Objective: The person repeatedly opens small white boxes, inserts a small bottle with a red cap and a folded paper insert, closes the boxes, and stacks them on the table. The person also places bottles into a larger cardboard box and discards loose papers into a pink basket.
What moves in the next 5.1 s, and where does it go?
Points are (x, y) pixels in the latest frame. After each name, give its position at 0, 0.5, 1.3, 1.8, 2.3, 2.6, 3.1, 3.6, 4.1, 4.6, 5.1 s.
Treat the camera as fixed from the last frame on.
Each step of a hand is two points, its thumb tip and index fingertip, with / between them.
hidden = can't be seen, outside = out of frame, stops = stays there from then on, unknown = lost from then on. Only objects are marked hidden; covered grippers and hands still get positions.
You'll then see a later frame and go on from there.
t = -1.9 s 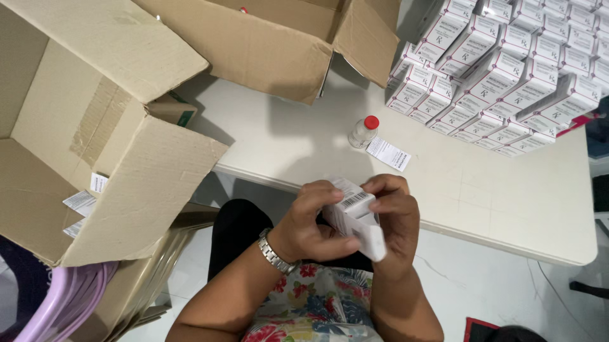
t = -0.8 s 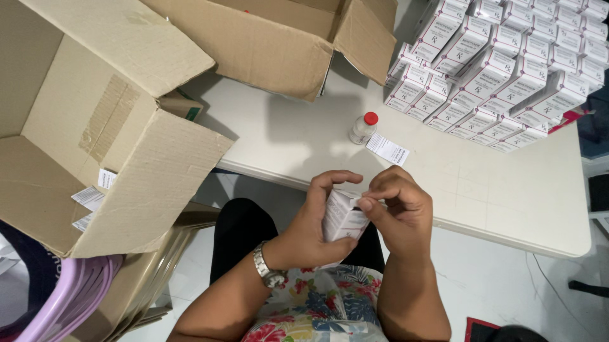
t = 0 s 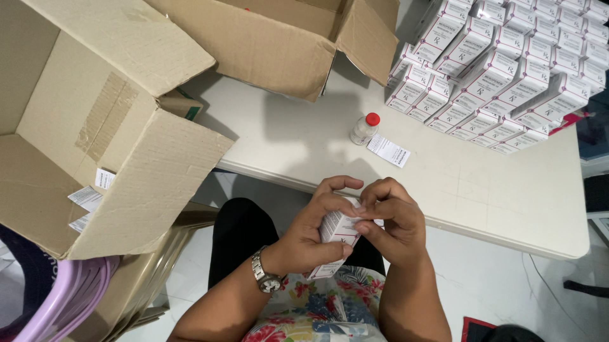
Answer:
small white medicine box: (340, 231) (318, 190) (348, 181) (341, 169) (333, 170) (332, 171) (334, 165) (335, 165) (334, 165) (330, 165) (335, 165)
small glass bottle with red cap: (364, 129) (364, 129) (364, 129) (364, 129) (364, 129) (364, 129) (367, 120) (377, 132) (359, 147) (336, 159) (336, 164)
left hand: (347, 251)/(354, 215) (296, 181)/(306, 155) (345, 205)/(355, 193) (336, 190)/(332, 149) (341, 192)/(321, 140) (341, 193)/(325, 143) (342, 189)/(321, 144) stops
right hand: (356, 227)/(362, 217) (349, 235)/(355, 167) (365, 168)/(370, 169) (364, 162)/(361, 149) (347, 188)/(351, 156) (372, 178)/(357, 153) (366, 120)/(372, 103) (394, 128)/(391, 104) (366, 126)/(375, 126) (330, 164)/(342, 155) (400, 152)/(430, 137)

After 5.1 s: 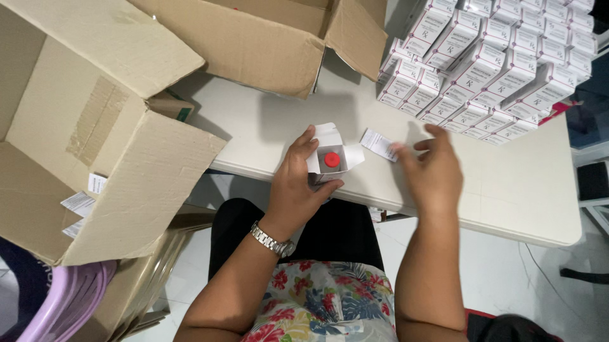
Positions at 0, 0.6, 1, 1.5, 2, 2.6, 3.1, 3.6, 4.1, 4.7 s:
small white medicine box: (330, 162) (331, 160) (330, 161) (326, 158) (331, 161) (330, 162) (331, 174) (338, 171) (338, 174) (364, 152)
small glass bottle with red cap: (331, 161) (335, 160) (333, 161) (334, 161) (336, 161) (334, 161) (332, 174) hidden hidden hidden
folded paper insert: (379, 144) (373, 151) (364, 143) (342, 147) (346, 157) (342, 157) (347, 173) hidden hidden hidden
left hand: (340, 185)/(316, 143) (344, 183)/(335, 151) (345, 182)/(333, 154) (343, 181)/(336, 149) (348, 182)/(337, 149) (344, 181)/(333, 151) (339, 193)/(309, 154) (341, 194)/(329, 161) (338, 198)/(332, 173) (351, 174)/(350, 151)
right hand: (394, 147)/(424, 131) (389, 146)/(413, 128) (354, 134)/(365, 115) (331, 143)/(338, 132) (347, 150)/(352, 146) (353, 164)/(347, 152) (358, 167)/(359, 143) (355, 180)/(353, 170) (340, 189)/(340, 187) (372, 180)/(389, 162)

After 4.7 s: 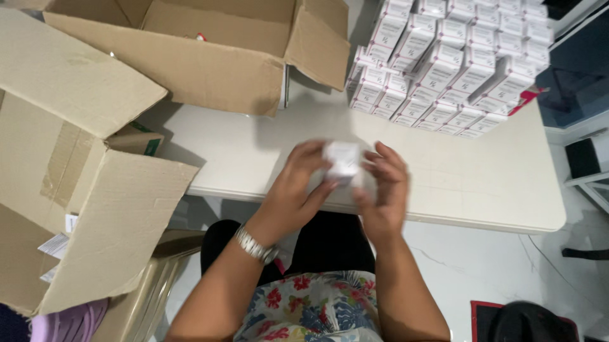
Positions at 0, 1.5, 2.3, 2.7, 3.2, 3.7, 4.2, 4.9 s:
small white medicine box: (341, 161) (415, 63) stops
small glass bottle with red cap: hidden hidden hidden (221, 8) (317, 127) (336, 138) (343, 133) (343, 133)
left hand: (334, 183)/(329, 161) (245, 109)/(251, 69) (267, 134)/(271, 96) (271, 126)/(274, 85) (261, 110)/(264, 55) (297, 177)/(282, 147) outside outside
right hand: (355, 186)/(370, 167) (288, 170)/(291, 165) (235, 65)/(220, 54) (231, 12)/(222, 1) (322, 126)/(313, 112) (336, 139)/(338, 115) (222, 275)/(212, 278) (252, 269)/(245, 268)

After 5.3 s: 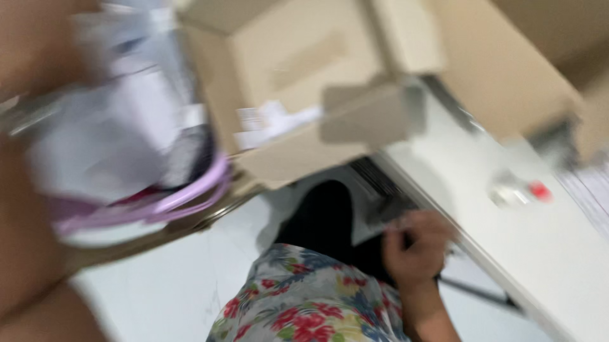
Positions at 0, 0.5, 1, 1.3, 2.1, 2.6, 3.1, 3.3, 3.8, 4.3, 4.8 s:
small glass bottle with red cap: (517, 194) (505, 199) (577, 245) stops
small white medicine box: (109, 48) (404, 184) (455, 163) (446, 187) (445, 175) (445, 188) (455, 184) (453, 185) (457, 183) (456, 178) (452, 175)
left hand: (127, 85)/(124, 28) (401, 225)/(432, 120) (455, 193)/(443, 107) (443, 203)/(442, 120) (427, 161)/(453, 135) (429, 208)/(454, 145) (435, 210)/(452, 145) (440, 208)/(446, 152) (438, 202)/(450, 147) (446, 181)/(445, 149) (441, 192)/(447, 146)
right hand: (394, 221)/(408, 218) (483, 200)/(522, 188) (546, 238)/outside (493, 206)/(501, 185) (433, 233)/(458, 189) (441, 199)/(454, 172) (473, 220)/(472, 204) (481, 225)/(479, 212) (465, 223)/(471, 214) (451, 201)/(462, 195) (440, 205)/(468, 208)

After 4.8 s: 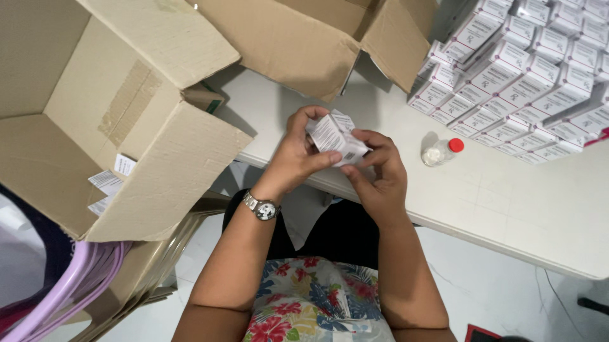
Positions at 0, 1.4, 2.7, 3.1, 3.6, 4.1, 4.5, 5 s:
small glass bottle with red cap: (441, 152) (441, 152) (441, 152) (441, 152) (435, 147) (420, 142) (359, 167) (352, 163)
small white medicine box: (338, 138) (342, 150) (339, 152) (338, 152) (341, 154) (348, 153) (348, 164) (347, 160)
left hand: (338, 156)/(325, 114) (331, 167)/(318, 141) (351, 170)/(329, 130) (349, 173)/(328, 134) (352, 178)/(330, 135) (357, 178)/(337, 135) (352, 180)/(345, 146) (359, 180)/(341, 137)
right hand: (341, 168)/(360, 160) (344, 164)/(358, 154) (342, 170)/(355, 134) (391, 181)/(405, 156) (444, 142)/(453, 130) (445, 136)/(448, 119) (380, 167)/(369, 159) (359, 167)/(361, 155)

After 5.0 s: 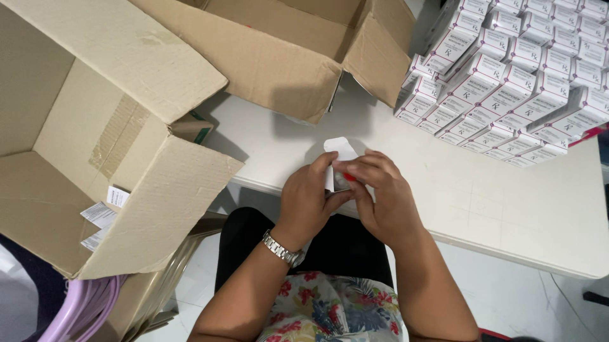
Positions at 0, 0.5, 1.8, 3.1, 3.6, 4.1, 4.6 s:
small glass bottle with red cap: (345, 178) (357, 152) (373, 134) (359, 142) (360, 169) (361, 179) (359, 178)
small white medicine box: (341, 175) (359, 144) (370, 136) (359, 145) (362, 170) (363, 179) (361, 177)
folded paper insert: hidden hidden (99, 166) (419, 172) (414, 184) (379, 179) (371, 173)
left hand: (354, 192)/(333, 151) (363, 179)/(347, 119) (95, 172)/(93, 144) (366, 172)/(360, 125) (368, 188)/(356, 159) (360, 192)/(351, 175) (360, 194)/(350, 172)
right hand: (353, 180)/(354, 169) (362, 170)/(356, 149) (305, 213)/(298, 214) (417, 176)/(434, 167) (416, 185)/(434, 184) (373, 174)/(381, 175) (374, 176)/(381, 175)

